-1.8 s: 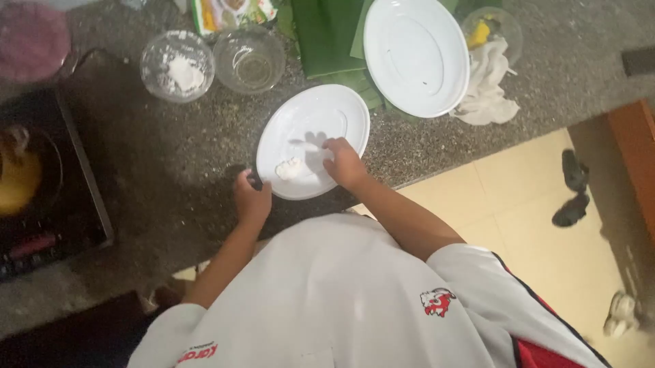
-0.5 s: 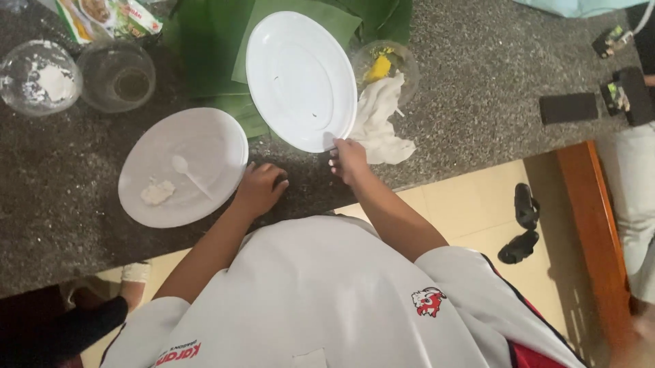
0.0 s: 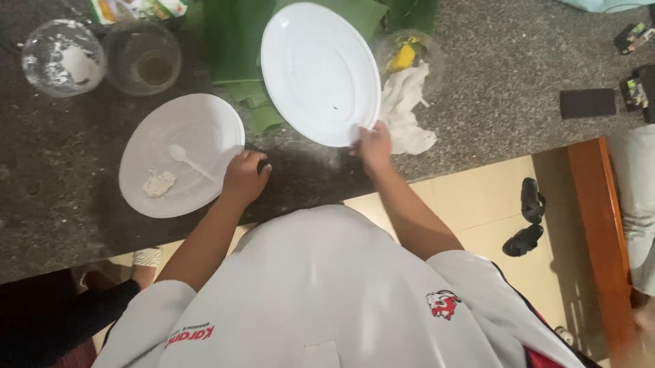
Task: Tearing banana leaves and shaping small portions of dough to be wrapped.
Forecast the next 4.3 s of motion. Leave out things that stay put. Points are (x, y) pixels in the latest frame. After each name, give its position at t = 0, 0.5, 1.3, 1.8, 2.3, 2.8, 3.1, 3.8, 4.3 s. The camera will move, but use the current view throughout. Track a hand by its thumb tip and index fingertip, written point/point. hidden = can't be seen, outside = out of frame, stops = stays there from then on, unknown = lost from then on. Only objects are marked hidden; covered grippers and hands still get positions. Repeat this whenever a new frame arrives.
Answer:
empty white oval plate: (320, 75) (276, 154) (268, 160) stops
white oval plate with dough and spoon: (182, 155) (125, 165) stops
narrow banana leaf piece: hidden (309, 66) (296, 69) (307, 44) (252, 122) (242, 122) (242, 138) (234, 152) (251, 144)
left hand: (267, 167)/(263, 159) (185, 162)/(192, 159) (232, 190)/(237, 184) (239, 193)/(245, 183) (234, 151)/(240, 141) (216, 153)/(222, 136) (200, 174)/(193, 136) (206, 131)/(212, 126) (220, 161)/(222, 149)
right hand: (362, 127)/(364, 126) (342, 152)/(341, 145) (303, 97)/(319, 88) (320, 71)/(323, 70) (274, 148)/(278, 147) (261, 159)/(265, 156) (250, 158)/(253, 155) (242, 142)/(244, 135) (264, 126)/(264, 122)

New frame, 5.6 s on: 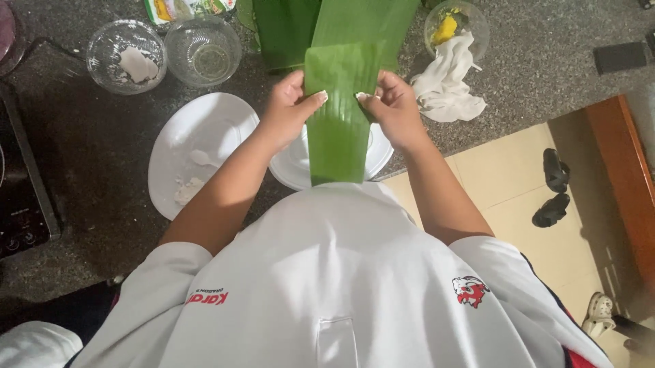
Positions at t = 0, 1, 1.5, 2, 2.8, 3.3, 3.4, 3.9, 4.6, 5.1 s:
narrow banana leaf piece: (340, 112) (335, 127) (330, 127) (329, 138) (323, 132) (325, 141) (323, 147) (305, 135) (319, 132) (313, 126)
left hand: (325, 94)/(327, 80) (326, 102)/(326, 94) (330, 112)/(332, 105) (325, 113)/(325, 109) (300, 106)/(300, 108) (315, 121)/(305, 118) (317, 119)/(316, 109) (297, 103)/(299, 99) (305, 118)/(307, 105) (301, 112)/(301, 98)
right hand: (361, 96)/(373, 93) (354, 109)/(353, 94) (349, 119)/(345, 95) (345, 111)/(351, 113) (350, 109)/(356, 109) (328, 127)/(326, 121) (331, 123)/(329, 118) (346, 126)/(348, 122) (343, 116)/(344, 112) (335, 140)/(332, 72)

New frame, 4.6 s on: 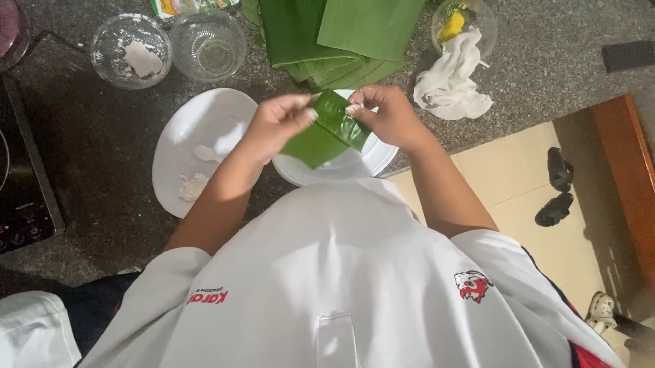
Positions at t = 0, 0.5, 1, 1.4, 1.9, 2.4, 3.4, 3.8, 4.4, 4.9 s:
narrow banana leaf piece: (325, 128) (320, 121) (330, 114) (323, 116) (328, 116) (366, 117) (395, 119) (390, 116) (392, 119) (370, 117)
left hand: (312, 113)/(314, 100) (307, 107)/(308, 93) (314, 127)/(313, 89) (303, 106)/(299, 83) (313, 117)/(308, 88) (343, 119)/(344, 115) (375, 107)/(375, 107) (380, 114)/(379, 113) (386, 115)/(381, 75) (353, 99)/(352, 99)
right hand: (350, 111)/(351, 107) (341, 136)/(340, 67) (361, 99)/(349, 102) (365, 87)/(371, 75) (345, 121)/(347, 91) (369, 124)/(372, 108) (421, 109)/(424, 110) (397, 116)/(393, 111) (400, 111)/(399, 111) (416, 97)/(418, 100)

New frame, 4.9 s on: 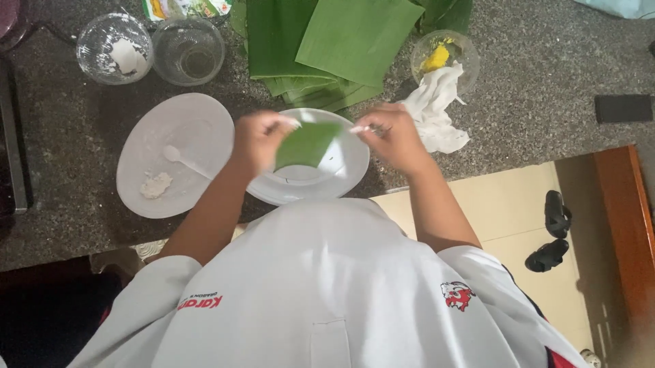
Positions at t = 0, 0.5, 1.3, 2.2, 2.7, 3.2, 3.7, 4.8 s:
narrow banana leaf piece: (306, 143) (320, 158) (323, 141) (315, 160) (324, 148) (329, 158) (320, 167) (316, 173)
left hand: (292, 123)/(294, 123) (315, 134)/(314, 145) (304, 120)/(312, 123) (321, 131)/(293, 76) (310, 131)/(313, 124) (315, 132)/(317, 134) (313, 129)/(315, 134) (312, 140)/(319, 144)
right hand: (352, 130)/(353, 133) (334, 137)/(330, 136) (360, 120)/(357, 124) (322, 140)/(310, 121) (330, 135)/(328, 99) (328, 131)/(324, 126) (324, 135)/(320, 133) (323, 143)/(323, 150)

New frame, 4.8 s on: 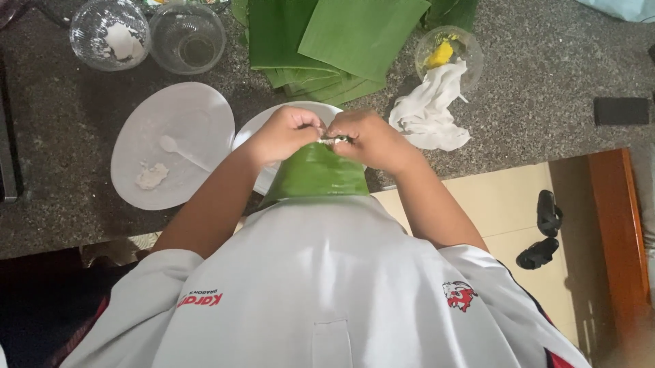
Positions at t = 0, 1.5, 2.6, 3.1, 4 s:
narrow banana leaf piece: (320, 170) (312, 164) (301, 159) (296, 161) (297, 165)
right hand: (329, 139)/(329, 146) (328, 133)/(325, 139) (322, 132)/(323, 140) (315, 134)/(316, 138) (322, 134)/(323, 136)

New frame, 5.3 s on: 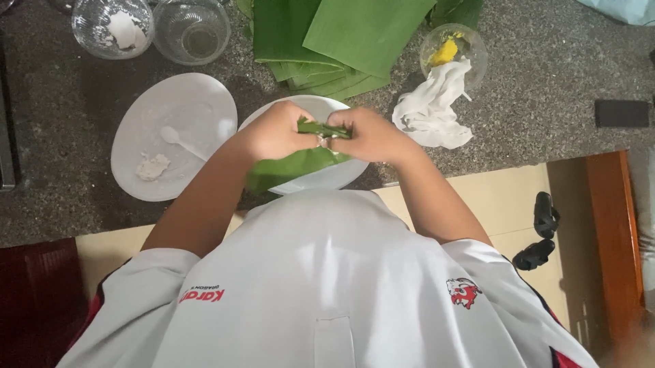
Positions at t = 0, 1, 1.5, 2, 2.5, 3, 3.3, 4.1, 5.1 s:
narrow banana leaf piece: (297, 158) (291, 159) (292, 160) (295, 158) (295, 155) (301, 141) (304, 137) (308, 135) (296, 143)
left hand: (313, 137)/(310, 147) (317, 136)/(311, 140) (313, 134)/(309, 136) (322, 141)/(317, 154) (312, 143)/(307, 155) (310, 134)/(302, 147) (322, 143)/(309, 152) (309, 152)/(304, 157) (303, 150)/(290, 162)
right hand: (328, 139)/(324, 137) (327, 140)/(324, 139) (331, 143)/(335, 137) (332, 124)/(322, 132) (332, 134)/(325, 132) (334, 141)/(328, 137) (324, 151)/(326, 148) (342, 129)/(341, 123) (305, 149)/(311, 147)

